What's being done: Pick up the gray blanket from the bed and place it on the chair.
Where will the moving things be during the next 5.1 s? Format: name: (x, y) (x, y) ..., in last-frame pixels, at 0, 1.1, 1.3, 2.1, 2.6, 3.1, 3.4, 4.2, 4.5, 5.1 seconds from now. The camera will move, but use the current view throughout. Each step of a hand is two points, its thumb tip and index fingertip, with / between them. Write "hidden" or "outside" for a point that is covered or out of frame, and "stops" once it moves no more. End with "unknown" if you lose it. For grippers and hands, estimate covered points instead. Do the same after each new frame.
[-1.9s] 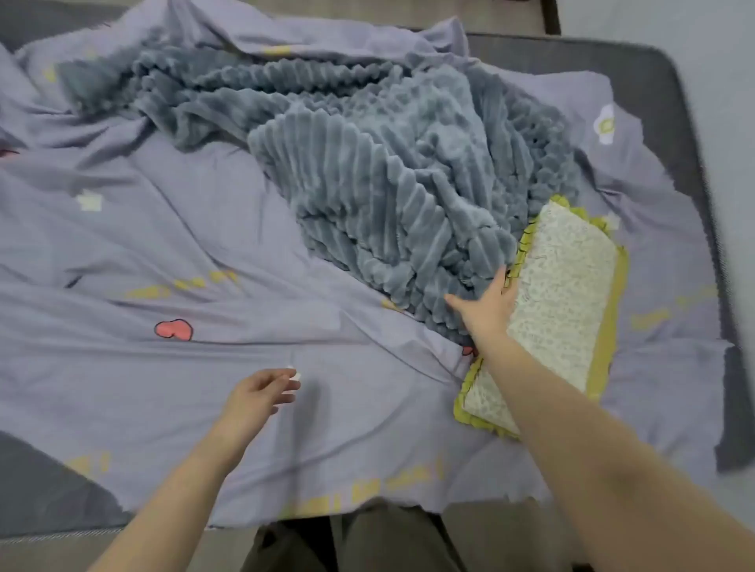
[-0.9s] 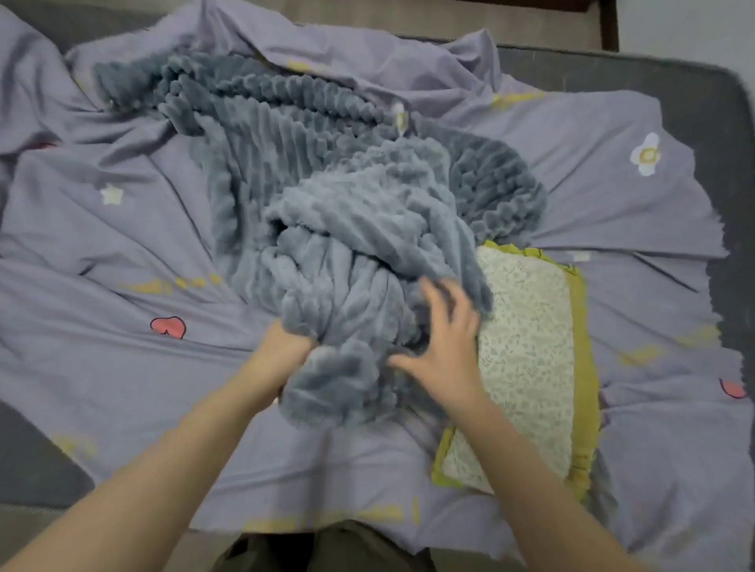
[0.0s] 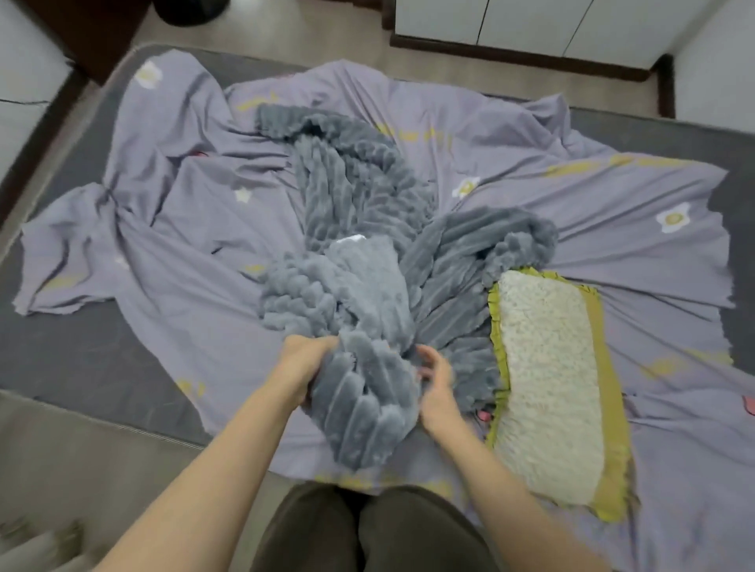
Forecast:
gray ribbed blanket: (377, 277) (397, 156) (327, 260) (208, 391) (29, 569) outside outside outside outside outside
left hand: (348, 346)/(341, 348) (298, 203)/(333, 214) (290, 275)/(291, 299) (70, 489)/(73, 463) outside outside outside outside outside outside
right hand: (405, 368)/(407, 361) (382, 254)/(379, 243) (304, 361)/(302, 342) (260, 296)/(261, 294) outside outside outside outside outside outside

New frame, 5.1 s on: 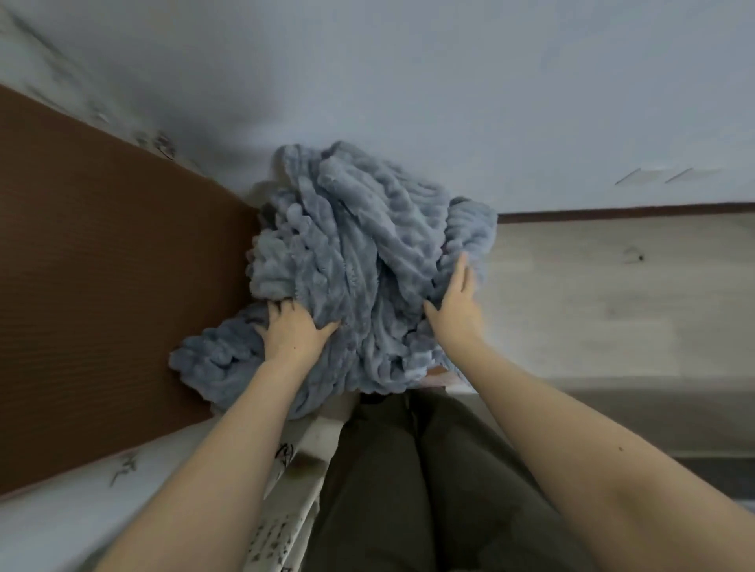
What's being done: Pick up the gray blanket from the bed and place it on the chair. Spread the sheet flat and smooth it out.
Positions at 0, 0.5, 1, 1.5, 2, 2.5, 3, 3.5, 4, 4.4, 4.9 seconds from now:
gray ribbed blanket: (360, 269) (360, 276) (378, 272) (378, 272) (378, 272) hidden hidden hidden hidden hidden hidden
left hand: (343, 315)/(299, 283) (343, 341)/(303, 318) (390, 424)/(392, 402) outside outside outside outside outside outside outside outside
right hand: (427, 300)/(460, 257) (414, 331)/(418, 297) (474, 475)/(485, 447) outside outside outside outside outside outside outside outside

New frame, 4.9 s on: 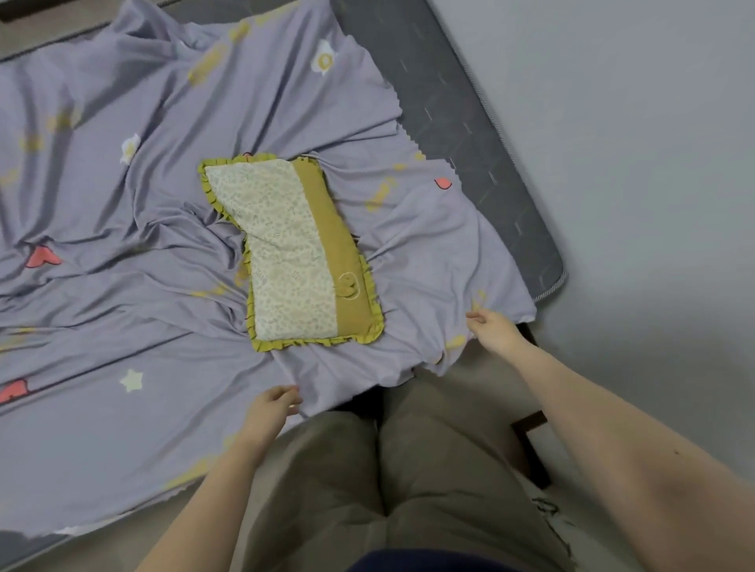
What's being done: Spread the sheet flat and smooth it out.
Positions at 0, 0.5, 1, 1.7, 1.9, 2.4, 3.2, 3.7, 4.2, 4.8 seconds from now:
purple patterned bed sheet: (165, 265) (165, 265) (395, 246) (391, 266) (383, 273) (392, 277) (432, 252) (432, 255) (428, 247) (413, 228)
floral pillow with yellow ruffle: (297, 251) (297, 251) (297, 251) (297, 251) (297, 251) (297, 251) (297, 251) (297, 251) (297, 251) (315, 239)
left hand: (292, 392)/(298, 391) (339, 370)/(340, 368) (433, 343)/(426, 344) (414, 351)/(412, 359) (412, 353)/(383, 364) (400, 373)/(399, 374) (431, 347)/(429, 341) (430, 356)/(433, 351) (442, 334)/(434, 336) (398, 283)/(394, 291)
right hand: (467, 322)/(466, 318) (501, 298)/(503, 279) (471, 299)/(464, 297) (482, 339)/(492, 335) (465, 275)/(478, 269) (436, 234)/(438, 243) (514, 174)/(525, 168) (553, 253)/(563, 256) (527, 228)/(520, 219) (438, 163)/(442, 165)

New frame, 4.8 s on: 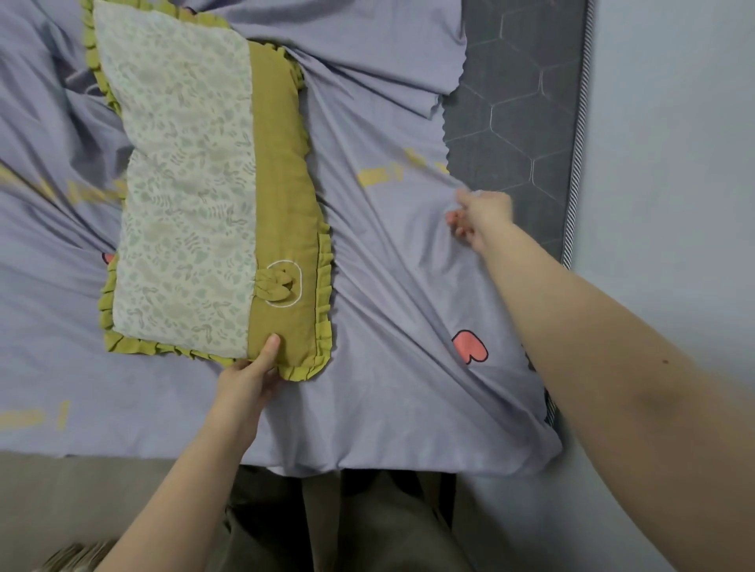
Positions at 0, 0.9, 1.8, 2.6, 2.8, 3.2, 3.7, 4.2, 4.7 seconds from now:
purple patterned bed sheet: (348, 271) (46, 152) (290, 277) (303, 284) (312, 292) (304, 304) (272, 299) (245, 296) (284, 273)
floral pillow with yellow ruffle: (212, 195) (215, 184) (331, 114) stops
left hand: (280, 338)/(279, 340) (184, 252)/(185, 236) (286, 366)/(277, 358) (311, 489)/(312, 441) (297, 510)/(297, 479) (291, 532)/(292, 511) (205, 431)/(140, 423) (127, 466)/(126, 486) (278, 307)/(265, 280)
right hand: (458, 195)/(462, 202) (259, 155)/(271, 132) (524, 246)/(545, 244) (500, 329)/(510, 297) (499, 406)/(512, 370) (521, 451)/(515, 462) (527, 463)/(547, 439) (502, 278)/(524, 249) (514, 201)/(554, 175)

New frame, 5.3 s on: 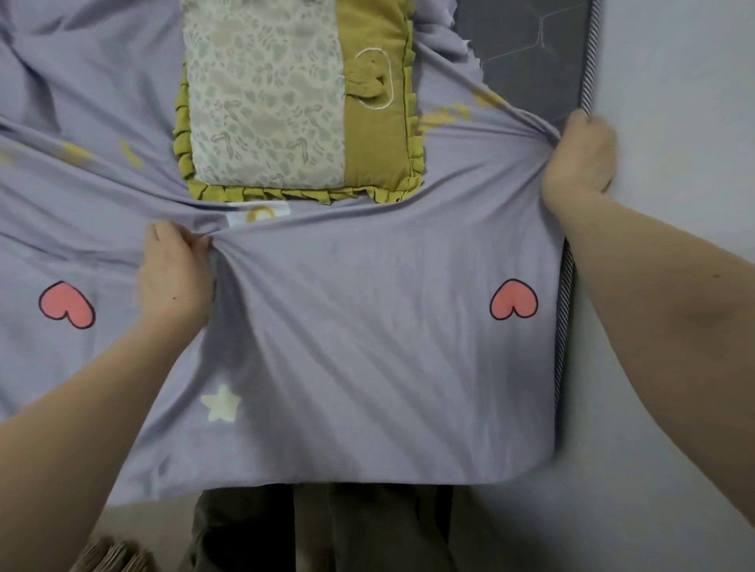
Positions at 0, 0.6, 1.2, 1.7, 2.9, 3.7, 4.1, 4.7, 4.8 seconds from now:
purple patterned bed sheet: (277, 271) (255, 282) (219, 287) (142, 267) outside outside outside outside outside
left hand: (196, 235)/(183, 243) (242, 434)/(197, 388) (119, 474)/(126, 486) (120, 441)/(97, 398) outside outside outside outside outside
right hand: (590, 132)/(586, 122) (521, 367)/(556, 342) (552, 480)/(559, 497) (358, 380)/(350, 335) outside outside outside outside outside

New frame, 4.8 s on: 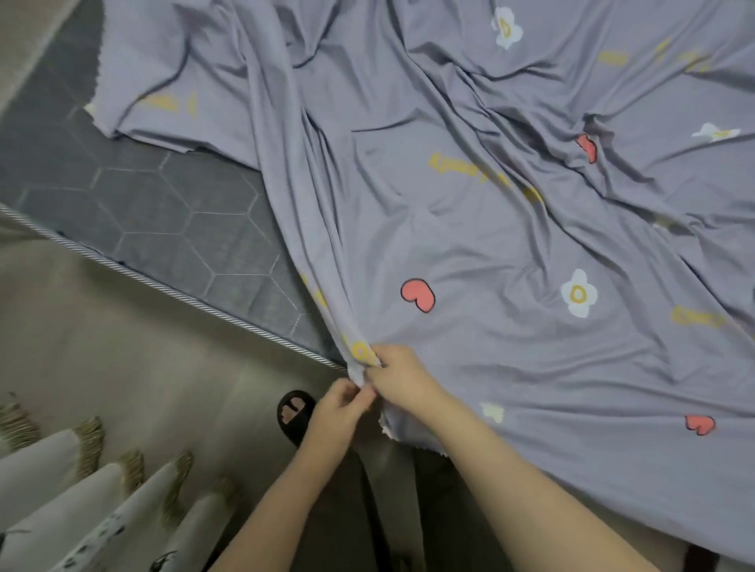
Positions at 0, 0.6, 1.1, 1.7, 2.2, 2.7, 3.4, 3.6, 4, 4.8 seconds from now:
purple patterned bed sheet: (531, 224) (455, 179) (434, 114) (344, 136) (173, 83) (252, 87) (313, 73) (290, 20) (277, 23) (240, 43)
left hand: (372, 390)/(372, 396) (196, 185)/(229, 188) (98, 59)/(121, 65) outside outside outside (146, 7)/(158, 53) outside/(113, 26) outside outside
right hand: (366, 376)/(361, 379) (388, 359)/(387, 361) (245, 244)/(275, 208) (164, 299)/(157, 290) outside/(7, 142) (106, 176)/(131, 169) (83, 115)/(81, 120) (46, 106)/(20, 90) outside/(42, 156) outside

